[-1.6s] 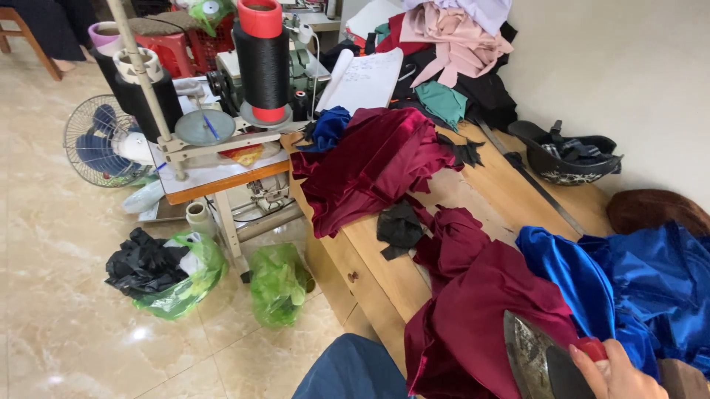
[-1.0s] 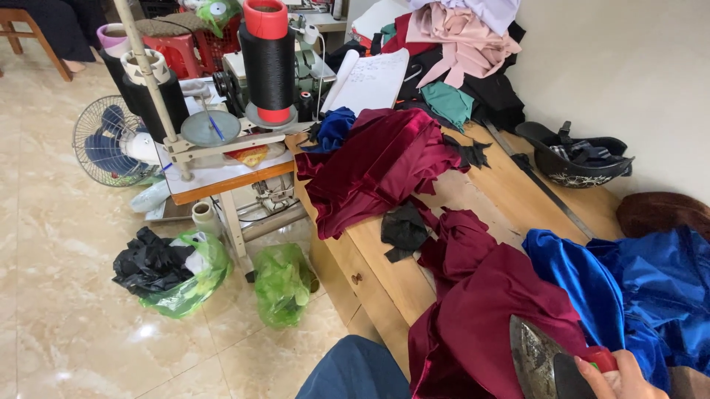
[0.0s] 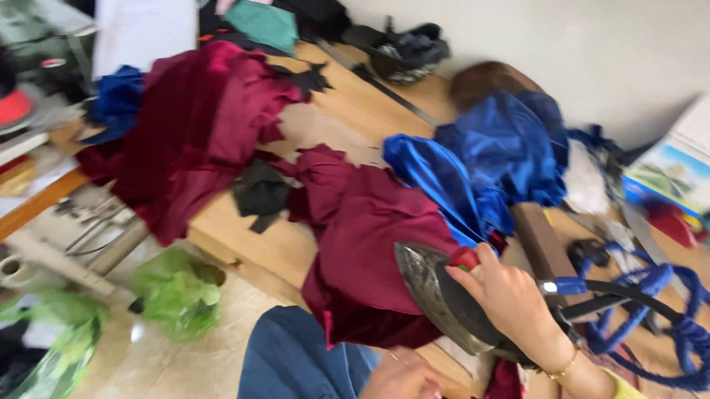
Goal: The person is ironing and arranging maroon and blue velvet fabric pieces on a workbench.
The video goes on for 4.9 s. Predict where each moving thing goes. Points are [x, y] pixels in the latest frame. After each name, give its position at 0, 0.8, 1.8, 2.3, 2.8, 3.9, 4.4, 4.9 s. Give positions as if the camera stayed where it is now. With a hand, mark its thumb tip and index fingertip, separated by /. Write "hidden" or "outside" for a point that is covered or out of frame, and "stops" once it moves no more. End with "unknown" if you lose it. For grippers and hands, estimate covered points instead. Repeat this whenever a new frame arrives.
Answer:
steam iron with red handle: [466, 299] [447, 259] outside outside stops
wooden clapper block: [544, 246] [544, 246] [544, 246] [561, 238] [517, 220] [421, 247] [531, 233] [546, 258]
left hand: [439, 380]/[434, 384] [393, 311]/[395, 310] [429, 309]/[425, 265] [413, 336]/[416, 301] [388, 329]/[389, 296] [393, 319]/[394, 297] [419, 318]/[422, 301] [434, 307]/[441, 308]
right hand: [451, 276]/[480, 262] [419, 262]/[450, 245] [653, 383]/outside [538, 277]/[555, 262] [491, 263]/[512, 228] [397, 282]/[400, 245] [508, 238]/[532, 212] [527, 260]/[551, 246]

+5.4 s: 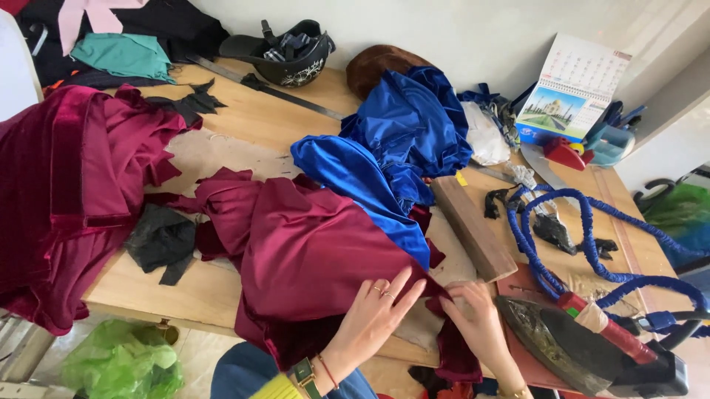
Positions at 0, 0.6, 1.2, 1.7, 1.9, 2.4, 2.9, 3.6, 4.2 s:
maroon velvet cloth: [316, 249] [211, 224] [223, 226] stops
blue velvet garment: [366, 183] [366, 183] [366, 183] [362, 200] [364, 199] [362, 201] [364, 198] [350, 145] [356, 133]
left hand: [384, 299]/[421, 281] [110, 202]/[106, 157] [341, 287]/[341, 245] [333, 268]/[331, 255] [322, 263]/[328, 262] [328, 255]/[322, 257] [341, 210]/[331, 211] [305, 73]/[296, 89] [298, 80]/[290, 70]
right hand: [441, 302]/[445, 300] [410, 289]/[406, 259] [368, 283]/[370, 243] [420, 279]/[425, 249] [407, 275]/[406, 248] [415, 259]/[411, 254] [400, 222]/[398, 222] [438, 157]/[419, 164] [448, 105]/[451, 111]

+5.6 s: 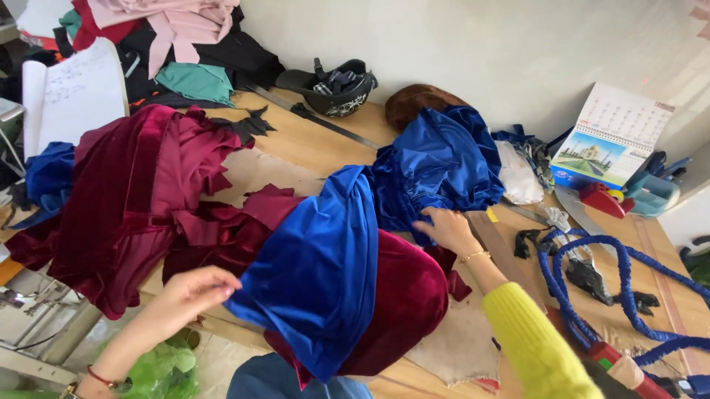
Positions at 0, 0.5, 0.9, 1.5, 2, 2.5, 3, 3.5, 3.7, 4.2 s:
blue velvet garment: [327, 260] [322, 207] [393, 151] [346, 186] [357, 194] [362, 196] [349, 208] [366, 221] [366, 222] [330, 222]
left hand: [229, 291]/[242, 289] [143, 164]/[143, 159] [156, 164]/[152, 158] [287, 222]/[280, 206] [302, 235]/[295, 209] [189, 140]/[188, 145] [316, 218]/[316, 206] [358, 225]/[355, 211] [341, 188]/[339, 189] [282, 188]/[276, 170]
right hand: [411, 226]/[420, 214] [510, 128]/[512, 120] [551, 54]/[548, 52] [411, 168]/[410, 145] [462, 190]/[462, 190] [452, 137]/[438, 143] [459, 262]/[458, 256] [448, 299]/[441, 297] [447, 296]/[450, 290] [438, 291]/[436, 283]

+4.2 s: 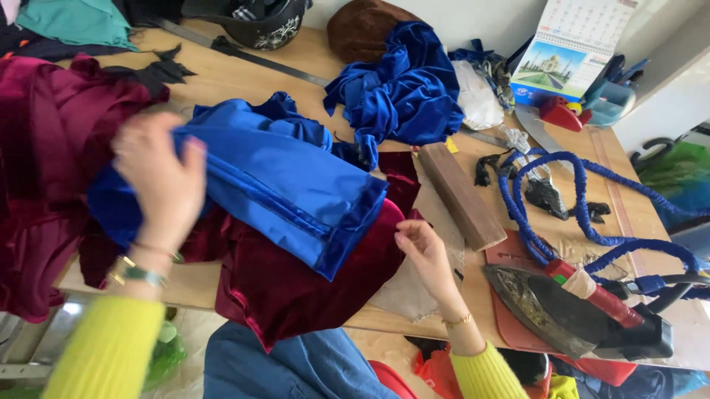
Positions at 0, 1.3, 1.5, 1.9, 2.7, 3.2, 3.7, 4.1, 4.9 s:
maroon velvet cloth: [211, 238] [211, 238] [211, 238] [211, 238] [211, 238] [211, 238] [211, 238] [142, 247] [143, 232]
blue velvet garment: [272, 177] [269, 196] [271, 185] [278, 173] [278, 177] [265, 169] [269, 174] [269, 174] [295, 157]
left hand: [198, 146]/[184, 124] [241, 230]/[242, 229] [230, 201]/[231, 200] [277, 166]/[258, 145] [281, 237]/[265, 228] [328, 278]/[323, 233] [200, 272]/[204, 259] [109, 234]/[82, 212] [133, 221]/[111, 218]
right hand: [399, 235]/[396, 226] [333, 179]/[334, 182] [355, 160]/[352, 161] [380, 178]/[382, 175] [397, 216]/[401, 215] [373, 263]/[369, 225] [405, 257]/[406, 226] [393, 249]/[395, 226] [193, 121]/[179, 100]

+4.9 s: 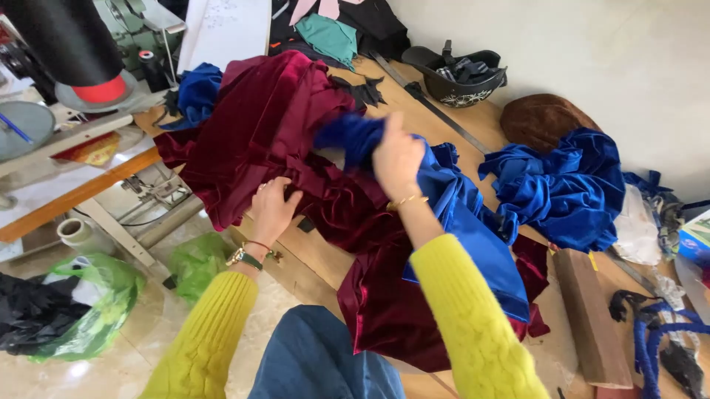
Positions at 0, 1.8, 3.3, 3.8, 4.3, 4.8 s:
maroon velvet cloth: [338, 211] [500, 372] [455, 275] [449, 273] [453, 273] [413, 251]
blue velvet garment: [449, 205] [398, 180] stops
left hand: [301, 193]/[289, 183] [488, 320]/[477, 314] [445, 340]/[468, 294] [436, 336]/[433, 336] [445, 311]/[440, 286] [470, 340]/[482, 293]
right hand: [390, 143]/[391, 124] outside [538, 316]/[539, 304] [490, 341]/[490, 339] [488, 333]/[492, 307] [504, 336]/[526, 300]

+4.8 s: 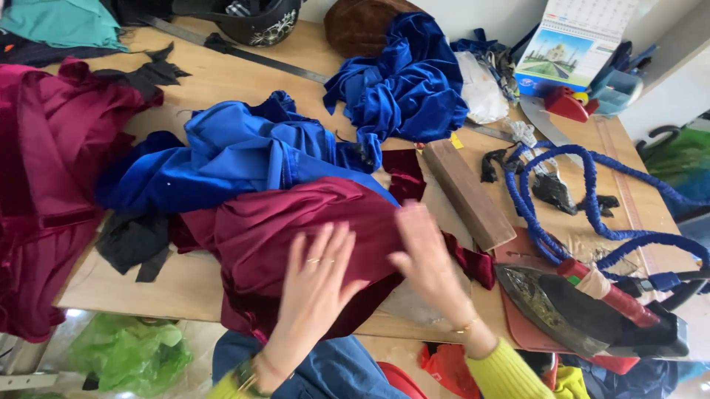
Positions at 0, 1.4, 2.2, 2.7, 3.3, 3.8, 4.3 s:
steam iron with red handle: [582, 310] [506, 314] [329, 242] [330, 243] [338, 240] [398, 241] [412, 243]
left hand: [362, 281]/[349, 235] [331, 304]/[307, 268] [303, 311]/[278, 284] [298, 318]/[280, 295] [298, 327]/[296, 317] [312, 351]/[320, 342] unknown
right hand: [390, 260]/[397, 213] [501, 299]/[517, 264] [335, 246]/[373, 223] [331, 244]/[371, 224] [319, 251]/[344, 212] [322, 256]/[345, 209] [326, 257]/[348, 203]

